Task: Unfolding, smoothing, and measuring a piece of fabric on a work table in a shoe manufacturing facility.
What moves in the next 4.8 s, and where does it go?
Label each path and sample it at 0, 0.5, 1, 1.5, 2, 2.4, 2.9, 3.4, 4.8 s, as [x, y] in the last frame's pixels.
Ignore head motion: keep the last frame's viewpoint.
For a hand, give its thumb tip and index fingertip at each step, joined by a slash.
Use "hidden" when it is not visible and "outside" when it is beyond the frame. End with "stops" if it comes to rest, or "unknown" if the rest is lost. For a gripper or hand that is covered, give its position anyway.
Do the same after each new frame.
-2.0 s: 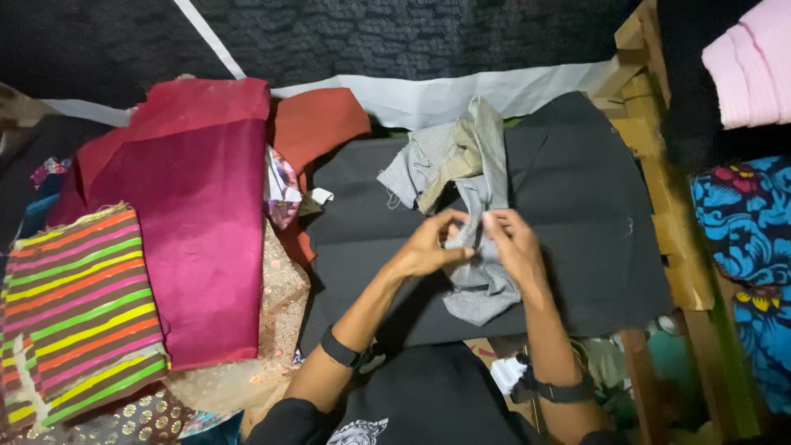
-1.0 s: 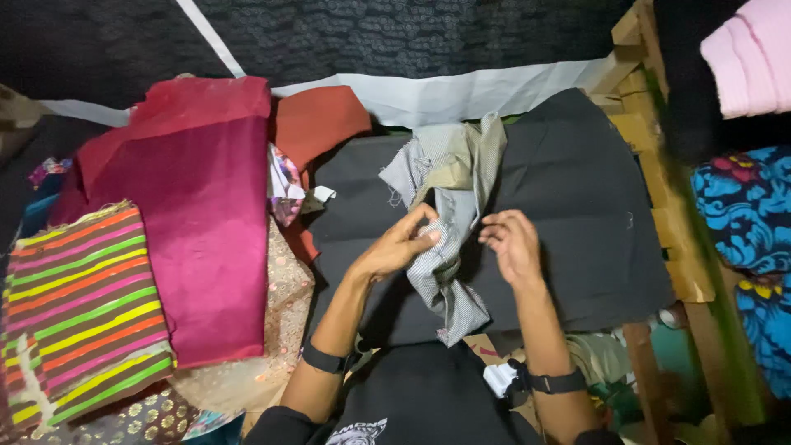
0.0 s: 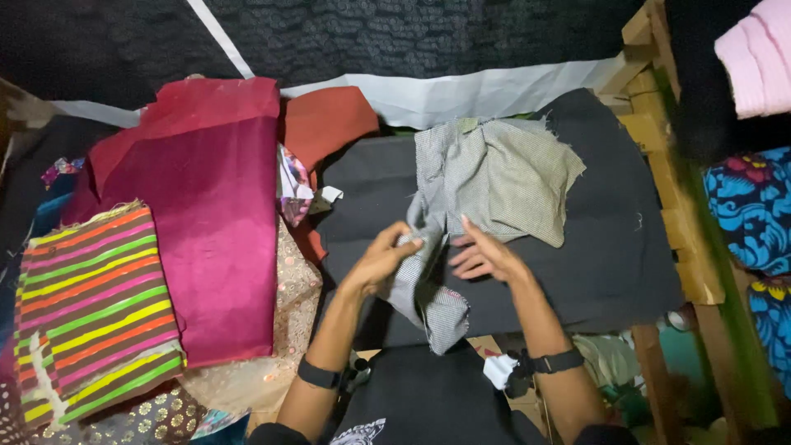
grey checked fabric: [476, 198] [506, 110] [487, 188] [465, 181] [469, 197] [467, 206] [526, 76] [467, 154] [457, 177]
left hand: [422, 241]/[416, 242] [468, 163]/[443, 174] [447, 213]/[450, 179] [440, 193]/[439, 174] [374, 188]/[364, 173] [422, 274]/[406, 254] [402, 120]/[407, 112] [399, 115]/[411, 103] [418, 163]/[408, 143]
right hand: [464, 221]/[461, 244] [503, 88]/[524, 34] [511, 149]/[491, 149] [468, 188]/[492, 164] [590, 203]/[581, 200] [483, 270]/[509, 220] [596, 107]/[623, 73] [471, 197]/[533, 145] [508, 177]/[510, 155]

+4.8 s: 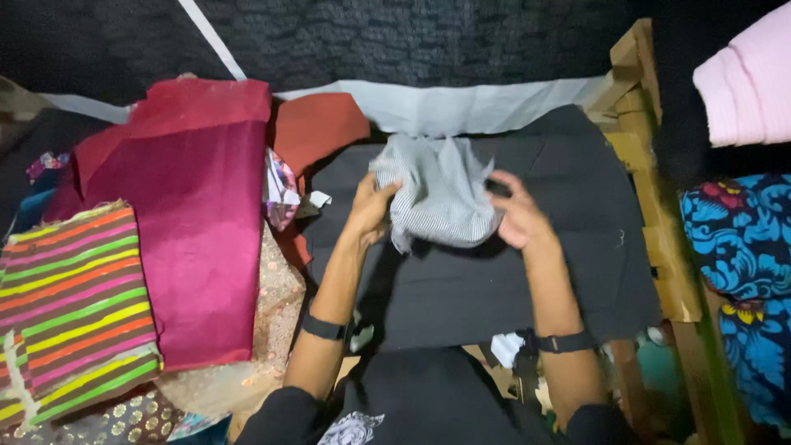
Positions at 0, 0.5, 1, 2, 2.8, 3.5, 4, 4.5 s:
grey checked fabric: [439, 192] [524, 134] [476, 229] [471, 319] [451, 271] [437, 233] [458, 235] [463, 231]
left hand: [400, 176]/[392, 156] [414, 133]/[405, 96] [409, 220]/[416, 217] [407, 408]/[383, 375] [475, 219]/[473, 211] [523, 171]/[539, 159] [524, 183]/[558, 162] [547, 208]/[564, 193]
right hand: [489, 195]/[492, 174] [621, 184]/[660, 159] [579, 230]/[589, 219] [542, 388]/[547, 378] [505, 261]/[514, 251] [533, 197]/[532, 196] [525, 198]/[536, 201] [547, 233]/[581, 223]

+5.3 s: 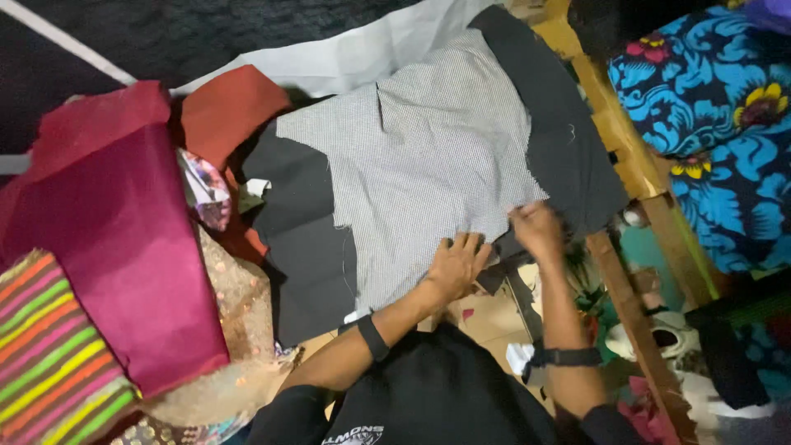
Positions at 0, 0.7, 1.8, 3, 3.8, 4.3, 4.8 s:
grey checked fabric: [426, 173] [459, 185] [455, 209] [435, 158] [451, 183] [450, 189] [416, 174]
left hand: [479, 290]/[486, 244] [426, 301]/[401, 289] [403, 330]/[380, 320] [377, 250]/[368, 256] [388, 287]/[388, 280] [405, 336]/[400, 324] [338, 199]/[331, 199]
right hand: [511, 211]/[524, 216] [513, 261]/[522, 257] [533, 281]/[537, 265] [514, 217]/[525, 214] [527, 263]/[522, 245] [543, 280]/[534, 269] [407, 206]/[405, 191]

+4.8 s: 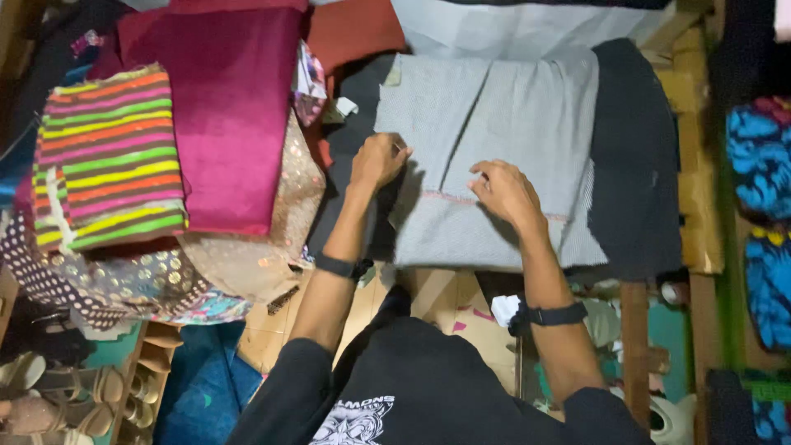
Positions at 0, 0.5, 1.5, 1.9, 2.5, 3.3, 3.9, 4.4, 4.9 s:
grey checked fabric: [492, 158] [501, 148] [483, 98] [475, 126] [465, 127] [485, 157] [473, 153] [482, 142] [482, 142]
left hand: [410, 151]/[402, 149] [407, 79]/[385, 68] [371, 10]/outside [350, 62]/[355, 41] [454, 163]/[456, 152] [584, 221]/[589, 210] [570, 179]/[587, 161] [583, 157]/[601, 134] [577, 187]/[576, 155]
right hand: [470, 184]/[474, 170] [415, 118]/[420, 109] [398, 14]/[400, 1] [381, 105]/[388, 83] [526, 171]/[528, 168] [615, 216]/[616, 220] [594, 196]/[605, 175] [578, 170]/[564, 174] [604, 156]/[592, 159]

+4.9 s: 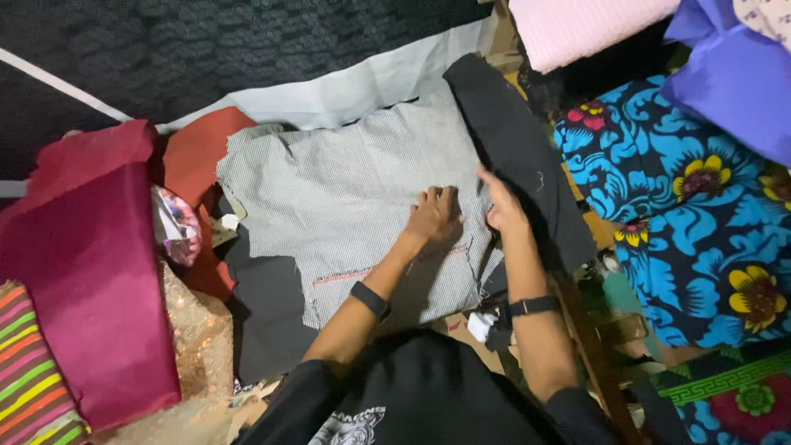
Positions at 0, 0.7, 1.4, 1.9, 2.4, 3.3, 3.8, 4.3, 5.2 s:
grey checked fabric: [365, 204] [367, 204] [375, 218] [378, 217] [379, 208] [384, 223] [375, 204] [367, 192] [365, 196]
left hand: [464, 215]/[451, 184] [459, 243]/[458, 203] [395, 325]/[397, 293] [381, 335]/[385, 322] [378, 341]/[391, 327] [362, 347]/[366, 334] [319, 284]/[317, 285] [313, 256]/[307, 258] [347, 300]/[345, 275]
right hand: [479, 171]/[473, 175] [483, 229]/[499, 207] [502, 270]/[509, 251] [434, 348]/[421, 304] [439, 341]/[416, 297] [472, 318]/[455, 305] [472, 247]/[483, 256] [452, 217]/[458, 216] [450, 260]/[447, 255]

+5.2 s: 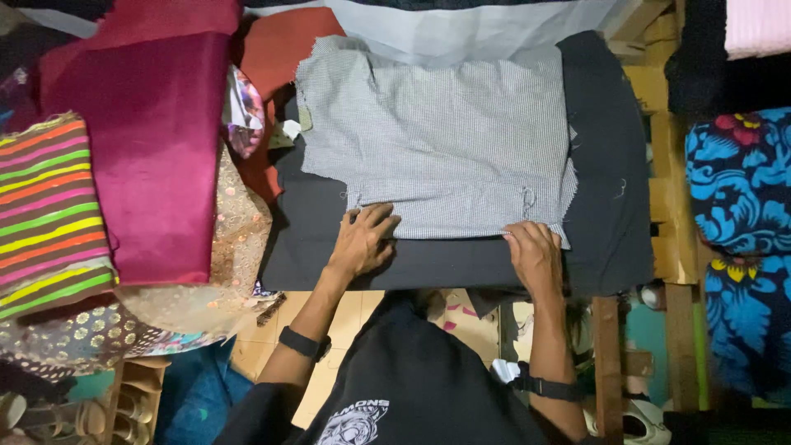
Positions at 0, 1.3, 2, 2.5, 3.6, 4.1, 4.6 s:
grey checked fabric: [442, 142] [450, 167] [443, 146] [422, 124] [440, 117] [433, 128] [443, 115]
left hand: [391, 242]/[397, 216] [366, 239]/[354, 241] [446, 155]/[430, 147] [535, 161]/[544, 141] [587, 118]/[584, 116] [575, 91]/[581, 80] outside
right hand: [507, 235]/[505, 228] [539, 243]/[549, 238] [566, 190]/[571, 189] [547, 168]/[560, 153] [602, 167]/[623, 165] [574, 121]/[571, 128] [595, 124]/[591, 127]

